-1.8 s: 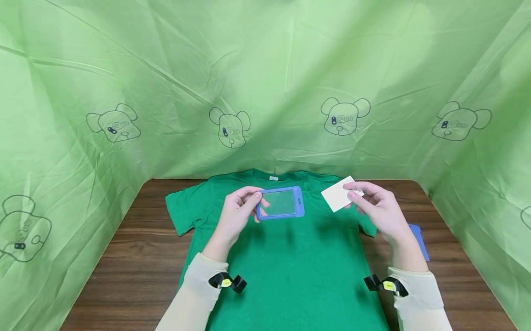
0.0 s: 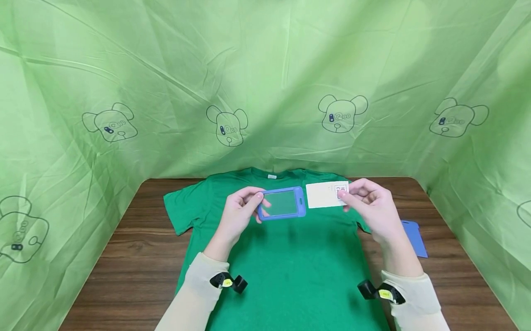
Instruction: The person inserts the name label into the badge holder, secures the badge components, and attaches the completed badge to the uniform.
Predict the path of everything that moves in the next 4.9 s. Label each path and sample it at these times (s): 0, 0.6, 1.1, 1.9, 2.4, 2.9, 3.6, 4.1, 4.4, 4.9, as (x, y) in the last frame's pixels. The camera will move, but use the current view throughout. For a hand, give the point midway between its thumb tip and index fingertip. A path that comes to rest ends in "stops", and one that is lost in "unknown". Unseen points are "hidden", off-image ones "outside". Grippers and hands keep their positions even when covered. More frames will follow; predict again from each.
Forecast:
blue badge holder frame with clear window: (281, 203) (283, 203) (284, 203) (290, 207) (292, 210) stops
white paper ID card label: (327, 194) (318, 197) (314, 198) (304, 203) (297, 207) (294, 209) stops
left hand: (263, 195) (264, 195) (265, 195) (271, 199) (274, 202) (277, 204) stops
right hand: (342, 195) (331, 197) (327, 199) (317, 206) (307, 207) (306, 212) stops

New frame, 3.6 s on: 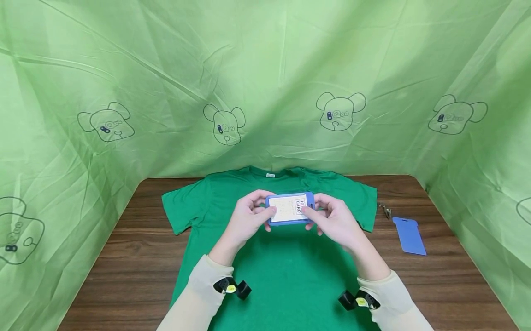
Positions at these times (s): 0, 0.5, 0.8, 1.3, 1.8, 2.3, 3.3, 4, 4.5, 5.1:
right hand: (302, 210) (302, 210) (303, 210) (304, 211) (306, 211) (317, 207) (412, 207) (409, 222) stops

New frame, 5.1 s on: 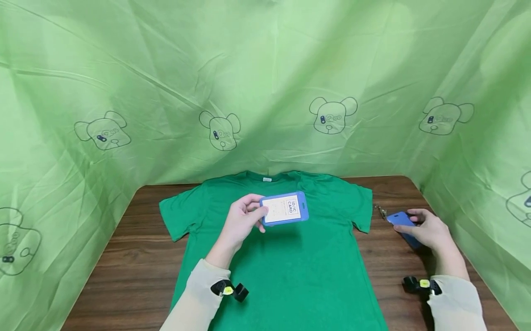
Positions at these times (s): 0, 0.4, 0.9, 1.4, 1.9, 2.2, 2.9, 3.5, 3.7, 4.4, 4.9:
solid blue badge cover plate: (405, 229) (404, 229) (407, 231) (410, 233) (407, 226) (392, 222) (374, 220) (361, 217) (359, 216) (355, 208) (338, 200)
right hand: (406, 220) (406, 220) (405, 220) (404, 217) (401, 212) (391, 209) (372, 207) (370, 211) (369, 211) (371, 205) (356, 194)

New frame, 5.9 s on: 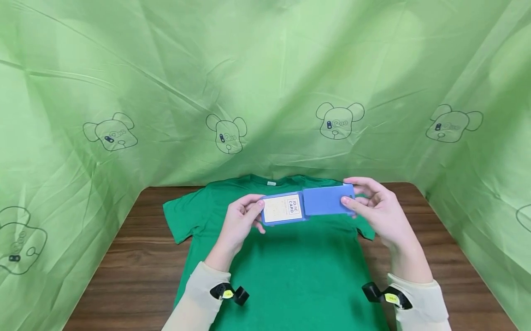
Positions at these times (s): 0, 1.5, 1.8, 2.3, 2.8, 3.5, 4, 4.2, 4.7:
solid blue badge cover plate: (329, 200) (323, 204) (322, 205) (321, 205) (320, 205) (316, 207) (313, 208) stops
right hand: (344, 191) (336, 197) (336, 197) (335, 197) (334, 198) (329, 200) (326, 200) stops

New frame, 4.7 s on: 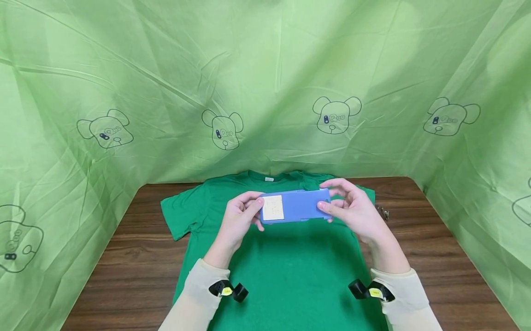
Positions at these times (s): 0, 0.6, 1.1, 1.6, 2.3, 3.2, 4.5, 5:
solid blue badge cover plate: (307, 205) (304, 206) (300, 208) (299, 206) (301, 205) (297, 206) (295, 206) (292, 207)

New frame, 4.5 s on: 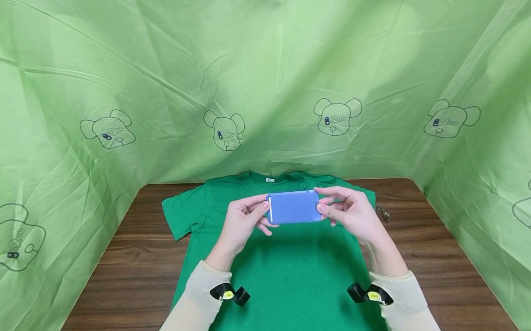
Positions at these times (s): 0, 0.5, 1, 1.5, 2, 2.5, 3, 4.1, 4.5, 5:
left hand: (270, 201) (269, 200) (271, 200) (269, 199) (270, 199) (276, 204) (289, 212) (290, 218) (287, 217) (286, 217)
right hand: (317, 199) (314, 201) (315, 203) (313, 199) (314, 199) (315, 198) (313, 199) (326, 197) (352, 191) (377, 194)

